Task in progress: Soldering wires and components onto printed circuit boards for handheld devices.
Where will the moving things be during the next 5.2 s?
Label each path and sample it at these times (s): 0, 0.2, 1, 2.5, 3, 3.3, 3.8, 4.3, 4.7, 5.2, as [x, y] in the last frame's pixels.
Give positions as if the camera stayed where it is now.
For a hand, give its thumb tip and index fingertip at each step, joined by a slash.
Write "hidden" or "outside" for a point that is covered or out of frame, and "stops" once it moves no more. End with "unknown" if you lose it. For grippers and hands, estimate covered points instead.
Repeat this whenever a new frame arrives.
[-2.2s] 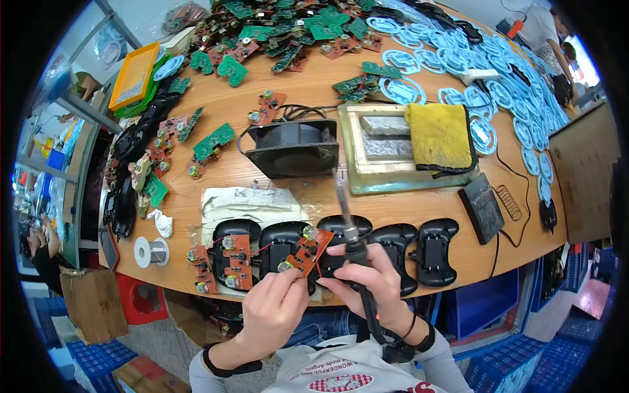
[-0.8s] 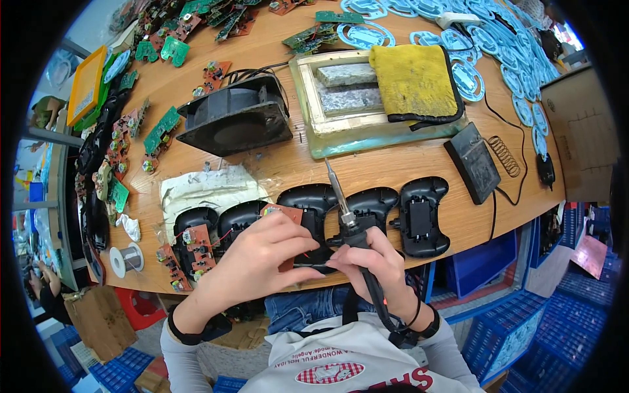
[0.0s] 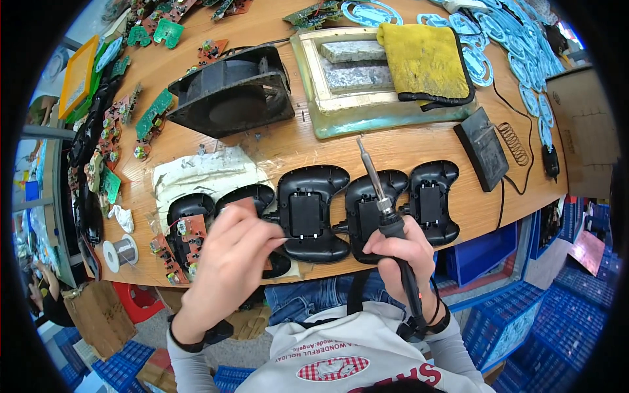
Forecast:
soldering iron: [391, 225] [392, 233] [374, 272] [378, 280] [381, 276] [375, 259] [352, 238] [347, 233] [346, 237] [363, 250]
orange and green circuit board with wires: [240, 216] [240, 217] [242, 215] [242, 215] [263, 254] [261, 251] [272, 249] stops
left hand: [277, 243]/[275, 237] [292, 239]/[292, 234] [299, 246]/[300, 241] [296, 247]/[296, 240] [278, 232]/[279, 218] [274, 211]/[271, 203] [277, 206]/[276, 198] stops
right hand: [376, 261]/[377, 244] [378, 270]/[383, 247] [367, 283]/[386, 275] [373, 294]/[387, 289] [375, 288]/[392, 281] [369, 271]/[387, 266] [346, 250]/[363, 246] [344, 246]/[360, 242] [342, 249]/[357, 247] [356, 263]/[369, 260]

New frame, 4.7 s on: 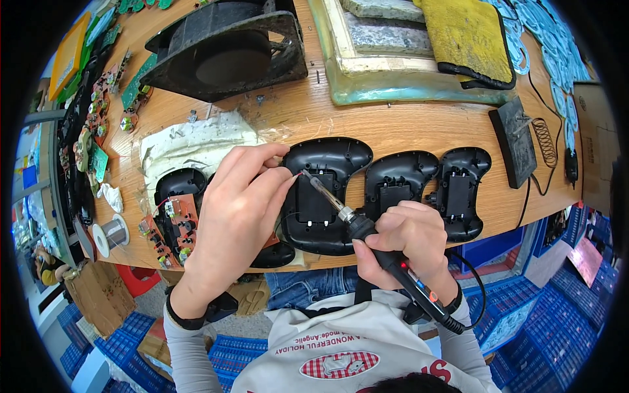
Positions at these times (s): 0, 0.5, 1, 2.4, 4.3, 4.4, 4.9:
soldering iron: [363, 228] [382, 246] [411, 257] [467, 213] [448, 193] [450, 194] [471, 247]
orange and green circuit board with wires: [138, 83] [138, 83] [138, 83] [123, 190] [360, 184] [362, 182] [349, 192]
left hand: [283, 185]/[282, 176] [283, 185]/[283, 174] [288, 185]/[286, 177] [141, 213]/[133, 212] [384, 232]/[393, 214] [385, 231]/[395, 214] [382, 238]/[385, 232]
right hand: [357, 242]/[376, 243] [372, 259]/[389, 259] [402, 270]/[430, 264] [411, 246]/[443, 230] [398, 217]/[431, 203] [400, 220]/[434, 204] [440, 270]/[453, 259]

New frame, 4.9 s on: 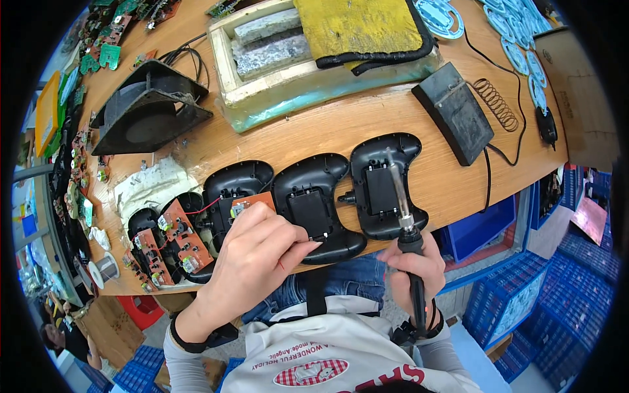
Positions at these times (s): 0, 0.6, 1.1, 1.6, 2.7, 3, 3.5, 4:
soldering iron: [411, 243] [392, 282] [387, 281] [385, 280] [399, 286] [392, 282] [408, 274] [401, 251]
orange and green circuit board with wires: [253, 209] [253, 211] [253, 211] [253, 211] [253, 211] [253, 211] [253, 211] [267, 244]
left hand: [306, 247]/[303, 240] [305, 246]/[305, 236] [305, 244]/[305, 236] [307, 244]/[308, 236] [306, 249]/[310, 239] [300, 247]/[305, 237] [317, 251]/[318, 230] [269, 198]/[266, 193]
right hand: [378, 271]/[389, 258] [384, 298]/[407, 284] [383, 297]/[403, 284] [383, 299]/[399, 286] [395, 305]/[416, 294] [390, 302]/[411, 288] [403, 294]/[423, 284] [396, 271]/[419, 259]

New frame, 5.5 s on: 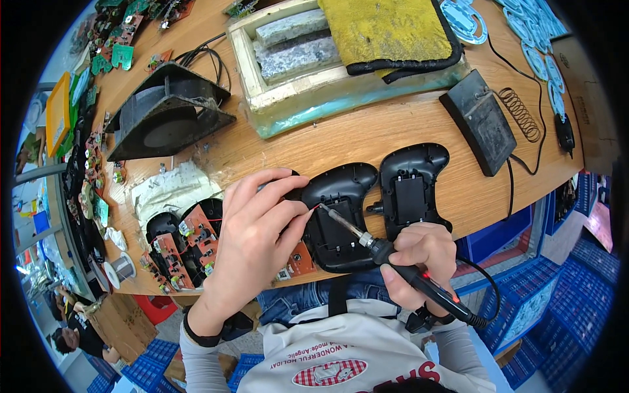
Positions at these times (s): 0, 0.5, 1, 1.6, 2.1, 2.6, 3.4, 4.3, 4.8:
soldering iron: [382, 252] [378, 255] [394, 265] [403, 265] [452, 236] [464, 213] [425, 203] [459, 189] [449, 194]
orange and green circuit board: [99, 134] [99, 134] [99, 134] [99, 134] [99, 134] [84, 150] [300, 268] [86, 187] [85, 194]
left hand: [300, 217]/[296, 211] [299, 218]/[297, 214] [298, 216]/[295, 213] [301, 218]/[298, 208] [123, 199]/[120, 189] [84, 163]/[87, 157] [280, 294]/[267, 248] [91, 193]/[83, 187] [137, 178]/[117, 167]
right hand: [382, 272]/[401, 257] [380, 277]/[395, 266] [394, 286]/[414, 272] [401, 289]/[422, 274] [451, 259]/[468, 253] [467, 238]/[466, 229] [367, 242]/[399, 240] [429, 209]/[443, 215] [420, 219]/[435, 225]

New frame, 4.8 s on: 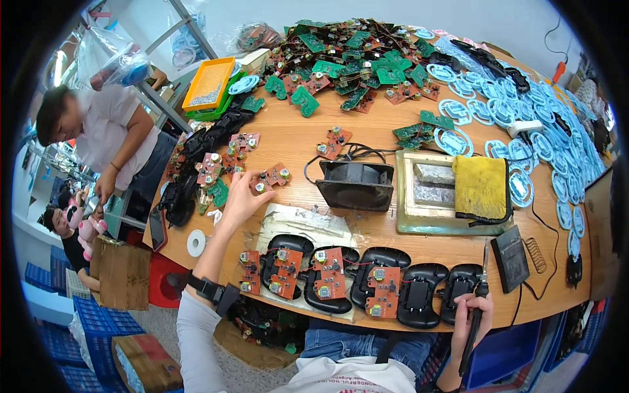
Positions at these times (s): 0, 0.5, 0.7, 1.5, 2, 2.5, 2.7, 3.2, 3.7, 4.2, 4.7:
soldering iron: [482, 290] [453, 295] [442, 299] [465, 314] [473, 314] [489, 318] [476, 318] [473, 316] [472, 317] [480, 342] [468, 351]
orange and green circuit board with wires: [269, 179] [367, 302] [408, 307] [427, 295] [439, 292] [456, 286] [461, 274] [439, 279] [439, 280] [434, 278] [431, 277]
left hand: [270, 196]/[257, 175] [340, 316]/[346, 283] [381, 322]/[393, 286] [393, 273]/[400, 255] [444, 320]/[451, 304] [439, 312]/[447, 306] [444, 306]/[452, 298] [421, 302]/[428, 299] [442, 317]/[451, 310] [436, 311]/[449, 306] [434, 313]/[449, 307]
right hand: [462, 302]/[470, 305] [421, 311]/[438, 309] [417, 316]/[431, 312] [433, 324]/[455, 321] [442, 323]/[463, 320] [460, 320]/[478, 319] [454, 320]/[467, 317] [451, 319]/[464, 316] [450, 320]/[464, 316] [476, 354]/[490, 346] [463, 358]/[476, 353]

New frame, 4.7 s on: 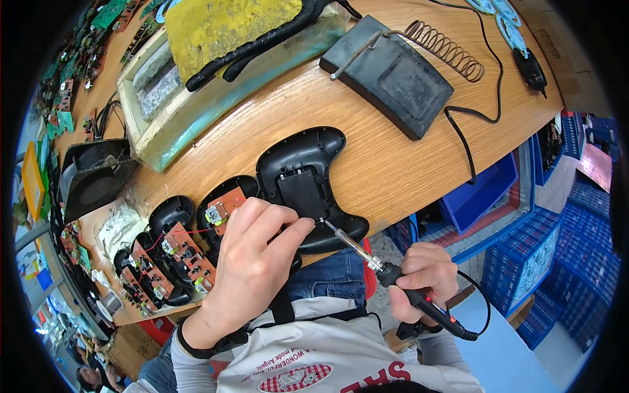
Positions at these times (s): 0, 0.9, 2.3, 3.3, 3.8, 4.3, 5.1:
soldering iron: [389, 275] [386, 275] [394, 274] [390, 254] [369, 236] [363, 233] [361, 241]
orange and green circuit board with wires: [226, 209] [226, 209] [226, 209] [259, 244] [266, 251] stops
left hand: [291, 242]/[305, 223] [292, 242]/[304, 222] [296, 244]/[305, 225] [262, 194]/[257, 188] [273, 195]/[269, 182] [270, 203]/[268, 184] unknown
right hand: [385, 287]/[403, 279] [383, 290]/[403, 281] [386, 289]/[408, 282] [381, 272]/[407, 261] [366, 250]/[386, 246] [359, 247]/[378, 240] [360, 258]/[375, 254]

